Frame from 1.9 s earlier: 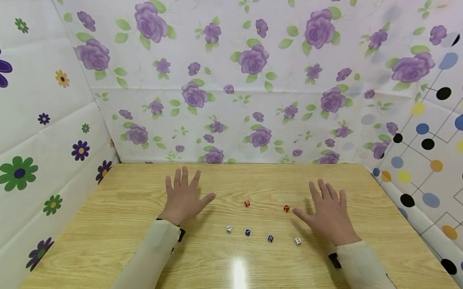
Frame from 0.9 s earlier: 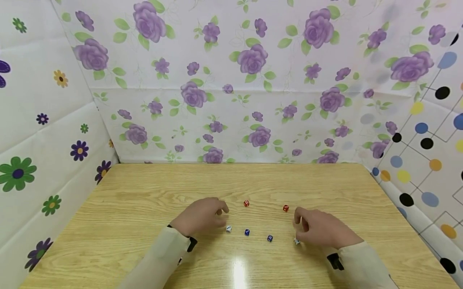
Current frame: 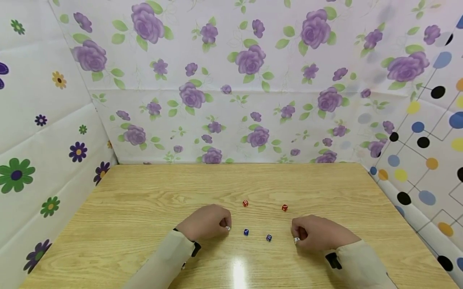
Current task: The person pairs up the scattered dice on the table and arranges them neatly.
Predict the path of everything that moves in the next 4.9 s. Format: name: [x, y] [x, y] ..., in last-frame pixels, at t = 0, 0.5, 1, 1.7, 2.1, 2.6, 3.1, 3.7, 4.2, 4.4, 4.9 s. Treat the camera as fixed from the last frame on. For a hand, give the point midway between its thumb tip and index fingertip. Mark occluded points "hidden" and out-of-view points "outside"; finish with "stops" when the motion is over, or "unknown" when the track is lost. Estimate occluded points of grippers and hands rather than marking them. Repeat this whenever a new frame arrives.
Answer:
white die: [228, 229] [228, 231] [229, 234] [233, 239] [233, 239] [238, 245] [238, 247] [238, 247] [242, 250] [245, 254] [244, 254]
white die: [297, 240] [295, 244] [290, 250] [285, 254] [284, 255] [281, 258] [277, 259] [277, 260] [272, 262] [269, 262] [270, 258]
left hand: [226, 228] [226, 232] [227, 234] [230, 238] [230, 237] [234, 242] [234, 239] [235, 241] [238, 246] stops
right hand: [293, 238] [292, 242] [287, 248] [281, 252] [282, 249] [278, 253] [274, 243] [274, 251] [269, 257] [266, 258] [266, 251]

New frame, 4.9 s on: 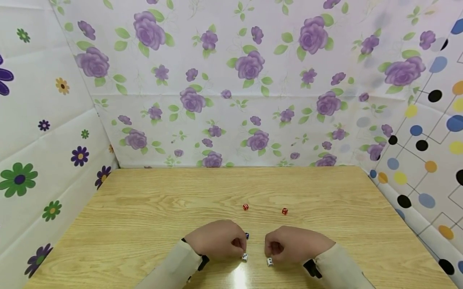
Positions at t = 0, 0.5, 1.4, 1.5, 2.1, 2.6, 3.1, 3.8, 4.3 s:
white die: [245, 257] [246, 259] [251, 264] [251, 265] [253, 270] stops
white die: [270, 262] [268, 265] [262, 267] [261, 268] [259, 270] stops
left hand: [241, 250] [242, 256] [247, 262] [247, 262] [246, 265] [242, 248] [244, 230] [244, 235] [245, 235]
right hand: [267, 254] [267, 260] [261, 264] [260, 264] [258, 267] [263, 250] [265, 239] stops

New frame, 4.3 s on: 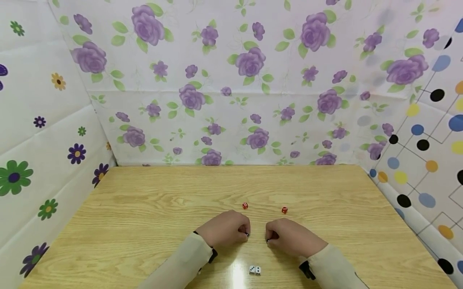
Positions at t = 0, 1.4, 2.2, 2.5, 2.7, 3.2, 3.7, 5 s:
blue die: [268, 240] [265, 234] [262, 233] [261, 233] [261, 233] stops
right hand: [264, 241] [265, 231] [261, 230] [259, 232] stops

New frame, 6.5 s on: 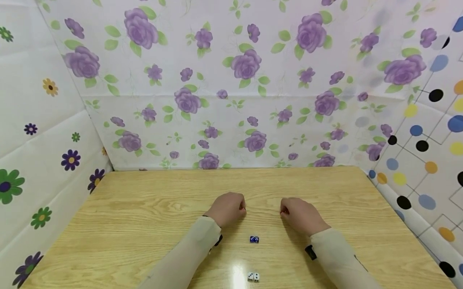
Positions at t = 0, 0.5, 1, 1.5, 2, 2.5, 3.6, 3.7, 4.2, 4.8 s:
red die: [244, 210] [243, 209] [244, 209] [246, 212] [246, 214] [246, 217] [250, 220] stops
red die: [282, 214] [276, 214] [269, 214] [263, 214] [262, 215] [260, 218] [256, 221] stops
left hand: [240, 209] [239, 211] [238, 210] [241, 214] [240, 211] [243, 216] [245, 219] stops
right hand: [278, 213] [275, 214] [267, 214] [260, 217] [261, 216] [259, 217] [255, 219] stops

